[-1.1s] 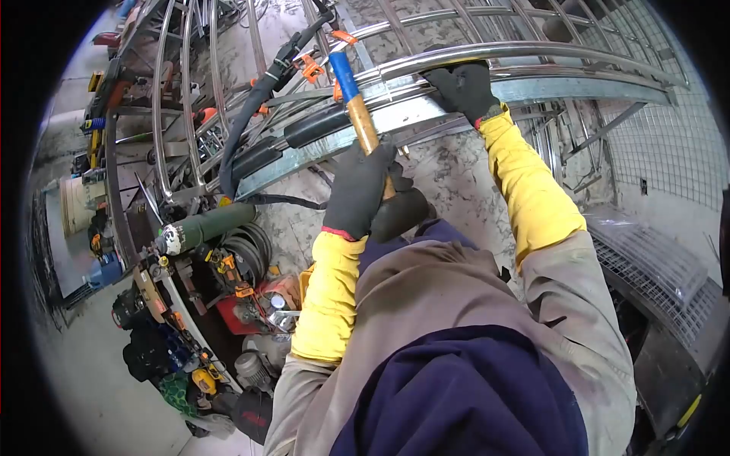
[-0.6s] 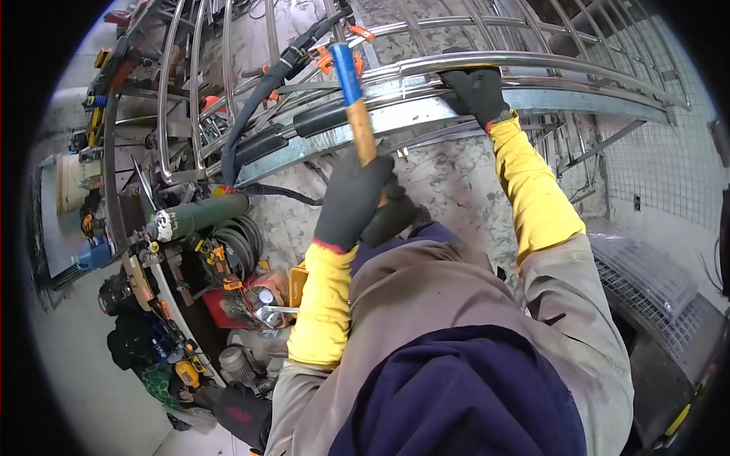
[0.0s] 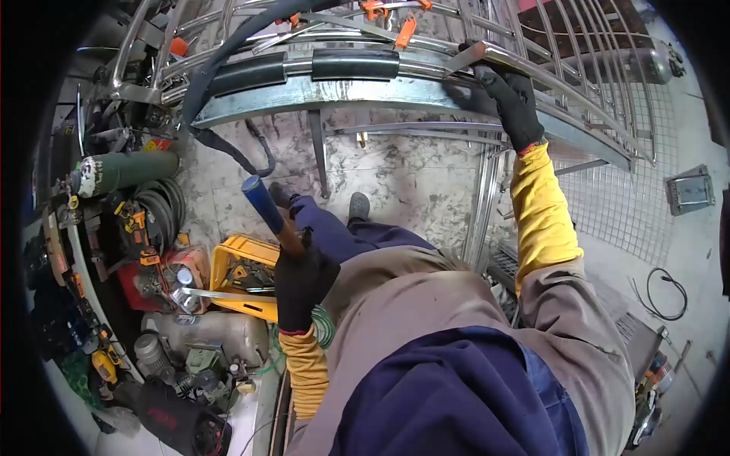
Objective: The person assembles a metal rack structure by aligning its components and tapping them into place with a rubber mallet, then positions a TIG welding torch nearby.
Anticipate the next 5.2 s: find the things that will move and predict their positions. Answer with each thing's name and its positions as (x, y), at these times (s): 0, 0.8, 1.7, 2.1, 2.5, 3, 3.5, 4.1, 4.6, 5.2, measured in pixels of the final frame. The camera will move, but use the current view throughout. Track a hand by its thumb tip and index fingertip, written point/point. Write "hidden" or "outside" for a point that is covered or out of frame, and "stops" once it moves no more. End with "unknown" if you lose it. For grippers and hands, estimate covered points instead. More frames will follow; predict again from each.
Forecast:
rubber mallet with blue-tipped wooden handle: (292, 242) (301, 235) (483, 119) (499, 112) (452, 121) (468, 127) (460, 114) (463, 121) (344, 172) (443, 235)
left hand: (327, 259)/(314, 255) (332, 256)/(320, 256) (484, 126)/(465, 133) (491, 109)/(471, 125) (449, 119)/(441, 132) (463, 120)/(454, 133) (460, 112)/(447, 124) (459, 120)/(450, 130) (352, 180)/(346, 182) (413, 238)/(404, 221)
right hand: (482, 72)/(486, 94) (464, 69)/(469, 89) (453, 73)/(446, 82) (452, 73)/(445, 77) (462, 82)/(457, 63) (463, 78)/(472, 43) (480, 60)/(469, 37) (489, 59)/(478, 41) (489, 57)/(475, 39) (451, 226)/(442, 210)

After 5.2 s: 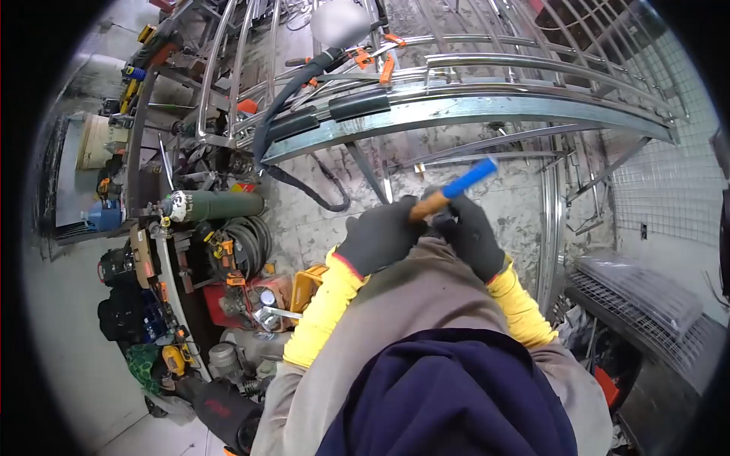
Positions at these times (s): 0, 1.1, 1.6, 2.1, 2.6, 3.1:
rubber mallet with blue-tipped wooden handle: (424, 209) (583, 117) (575, 106) (574, 121) stops
left hand: (418, 224)/(412, 213) (354, 240)/(357, 233) (351, 247)/(355, 241) (355, 245)/(359, 244) (355, 240)/(358, 237) (327, 228)/(331, 223)
right hand: (441, 206)/(438, 197) (612, 127)/(601, 121) (592, 111)/(573, 98) (590, 131)/(574, 116) (590, 127)/(571, 110) (535, 125)/(546, 120)

